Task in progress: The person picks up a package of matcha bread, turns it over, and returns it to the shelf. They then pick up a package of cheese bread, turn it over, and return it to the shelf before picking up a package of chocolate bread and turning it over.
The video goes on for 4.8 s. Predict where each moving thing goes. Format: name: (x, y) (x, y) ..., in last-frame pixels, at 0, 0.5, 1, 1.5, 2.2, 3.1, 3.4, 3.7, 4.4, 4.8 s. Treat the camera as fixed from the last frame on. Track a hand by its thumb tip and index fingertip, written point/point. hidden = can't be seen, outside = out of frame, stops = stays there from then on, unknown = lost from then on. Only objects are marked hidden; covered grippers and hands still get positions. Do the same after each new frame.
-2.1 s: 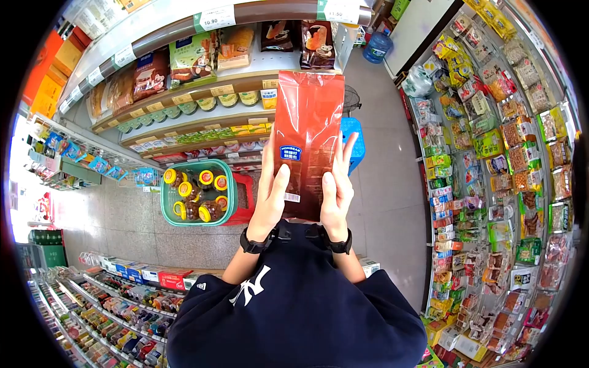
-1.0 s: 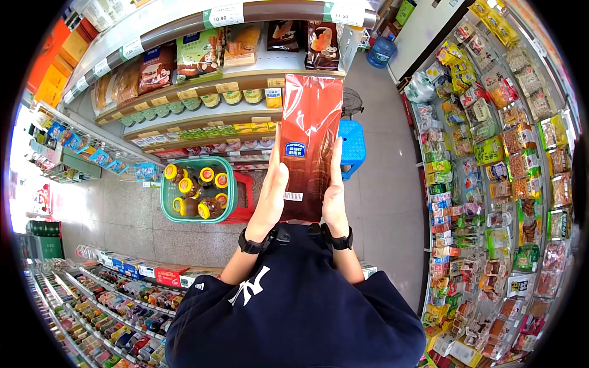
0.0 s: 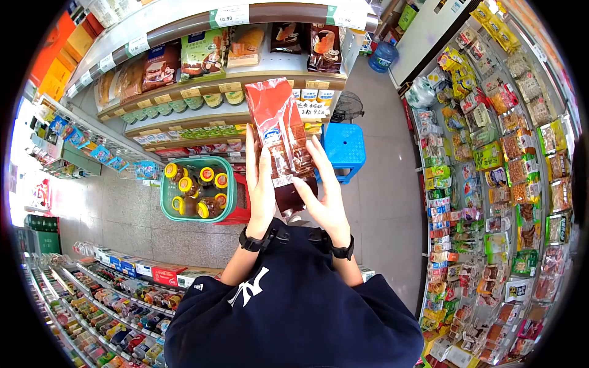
red-brown chocolate bread package: (283, 147) (297, 138) (319, 141) (322, 141) (312, 132) (298, 131) (270, 115) (266, 78) (287, 54) (289, 57)
left hand: (265, 149)/(251, 125) (280, 156)/(263, 124) (285, 153)/(283, 128) (309, 186)/(299, 146) (301, 176)/(277, 135) (277, 166)/(271, 141) (249, 139)/(247, 121) (247, 90)/(247, 80) (270, 35)/(271, 29) (276, 43)/(272, 31)
right hand: (298, 179)/(309, 144) (291, 175)/(315, 133) (330, 152)/(331, 134) (330, 152)/(333, 133) (314, 160)/(339, 133) (306, 147)/(315, 128) (277, 138)/(291, 106) (281, 116)/(288, 90) (293, 75)/(302, 59) (297, 81)/(301, 67)

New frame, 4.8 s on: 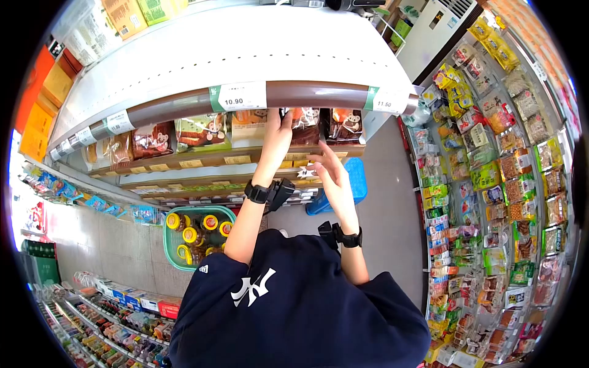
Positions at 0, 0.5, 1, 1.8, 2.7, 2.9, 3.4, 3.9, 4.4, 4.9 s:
red-brown chocolate bread package: (345, 122) (345, 122) (345, 120) (345, 123) (343, 139) (336, 143) (332, 166) (333, 190) (334, 196) (333, 212)
left hand: (290, 110)/(283, 91) (295, 114)/(287, 91) (294, 123)/(286, 96) (282, 131)/(291, 99) (305, 133)/(293, 109) (315, 148)/(309, 123) (328, 184)/(314, 141) (321, 209)/(322, 176) (321, 199)/(313, 196) (322, 203)/(316, 207)
right hand: (318, 163)/(321, 142) (340, 144)/(358, 124) (329, 129)/(366, 108) (347, 130)/(371, 115) (357, 162)/(360, 147) (354, 167)/(353, 153) (336, 192)/(340, 183) (349, 183)/(349, 187) (340, 189)/(345, 192) (341, 199)/(344, 204)

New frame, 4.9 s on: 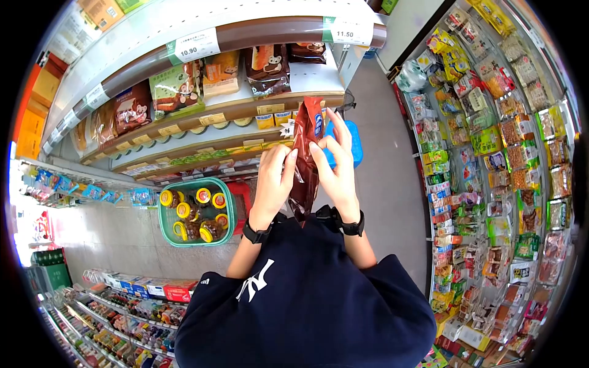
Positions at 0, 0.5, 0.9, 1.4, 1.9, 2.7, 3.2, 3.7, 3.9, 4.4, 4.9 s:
red-brown chocolate bread package: (306, 158) (301, 169) (299, 169) (306, 161) (302, 152) (277, 136) (285, 126) (294, 135) (298, 144) (329, 177) (341, 196)
left hand: (294, 150)/(289, 156) (290, 165)/(285, 171) (282, 147)/(275, 153) (281, 142)/(276, 143) (275, 146)/(269, 130) (268, 162)/(258, 144) (277, 156)/(258, 133) (286, 170)/(263, 141) (285, 180)/(264, 149) (314, 221)/(288, 183) (326, 237)/(308, 206)
right hand: (314, 143)/(319, 149) (311, 151)/(311, 157) (308, 161)/(312, 165) (313, 156)/(317, 161) (320, 142)/(318, 152) (316, 150)/(318, 148) (311, 186)/(320, 183) (324, 194)/(333, 196) (327, 203)/(335, 195) (338, 231)/(354, 189) (342, 248)/(365, 207)

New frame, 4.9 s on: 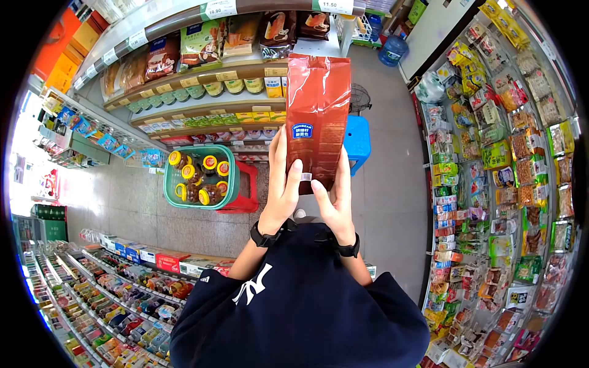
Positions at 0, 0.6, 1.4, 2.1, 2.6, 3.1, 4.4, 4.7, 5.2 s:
red-brown chocolate bread package: (316, 124) (314, 137) (313, 160) (300, 159) (305, 152) (306, 151) (303, 164) stops
left hand: (298, 161)/(285, 128) (311, 180)/(310, 148) (304, 171)/(298, 173) (296, 166)/(290, 170) (284, 169)/(272, 150) (299, 193)/(287, 166) (293, 212)/(277, 177) stops
right hand: (314, 180)/(340, 142) (310, 179)/(335, 140) (316, 178)/(328, 148) (305, 169)/(311, 146) (325, 154)/(310, 146) (337, 142)/(316, 130) (337, 121)/(325, 116) (339, 120)/(324, 117) (321, 126)/(313, 122)

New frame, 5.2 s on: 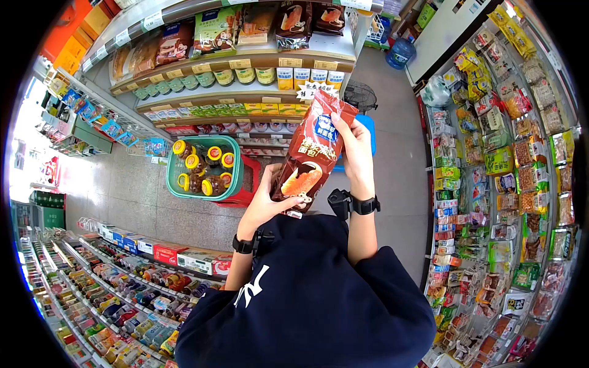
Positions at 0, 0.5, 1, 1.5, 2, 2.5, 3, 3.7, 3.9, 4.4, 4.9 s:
red-brown chocolate bread package: (315, 152) (308, 148) (311, 152) (317, 150) (323, 144) (341, 148) (337, 157) (321, 153) (314, 146) (311, 143) (304, 151)
left hand: (301, 197)/(287, 164) (284, 174)/(279, 148) (299, 156)/(291, 129) (298, 154)/(289, 131) (300, 149)/(300, 140) (315, 152)/(315, 135) (323, 162)/(321, 142) (315, 155)/(314, 139) (305, 145)/(303, 133) (308, 144)/(302, 130) (279, 146)/(290, 140)
right hand: (337, 114)/(328, 110) (325, 117)/(317, 115) (327, 118)/(314, 120) (333, 121)/(323, 117) (330, 128)/(327, 121) (378, 124)/(365, 119) (364, 128)/(348, 124) (343, 131)/(352, 124) (318, 158)/(329, 162) (314, 156)/(321, 159) (320, 148)/(333, 124)

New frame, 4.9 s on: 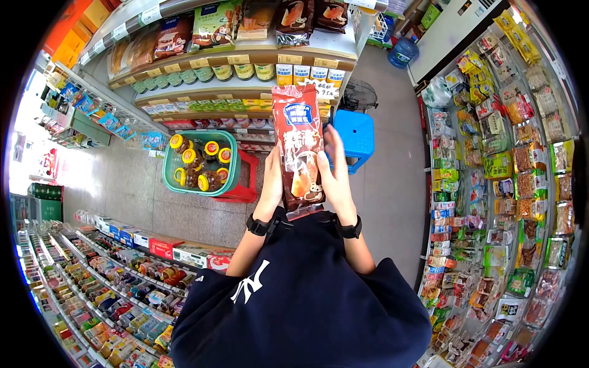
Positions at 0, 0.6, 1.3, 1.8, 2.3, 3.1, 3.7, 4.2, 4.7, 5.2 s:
red-brown chocolate bread package: (300, 151) (296, 148) (297, 120) (293, 72) (278, 53) (272, 51) (260, 61) (259, 63) (256, 66) (238, 18)
red-brown chocolate bread package: (331, 15) (331, 15) (331, 15) (331, 15) (331, 15) (331, 15) (321, 18) (330, 28) (334, 31) (329, 28)
left hand: (276, 145)/(287, 139) (277, 143)/(283, 133) (265, 111)/(281, 99) (292, 91)/(278, 69) (278, 68)/(264, 52) (263, 64)/(256, 55) (247, 79)/(244, 64) (245, 82)/(242, 65) (239, 90)/(237, 71) (220, 44)/(218, 25)
right hand: (317, 149)/(331, 124) (310, 161)/(316, 135) (312, 138)/(313, 120) (307, 88)/(311, 78) (291, 87)/(301, 69) (294, 88)/(294, 89) (328, 19)/(336, 13) (336, 20)/(345, 17) (350, 18)/(355, 17) (344, 29)/(344, 32)

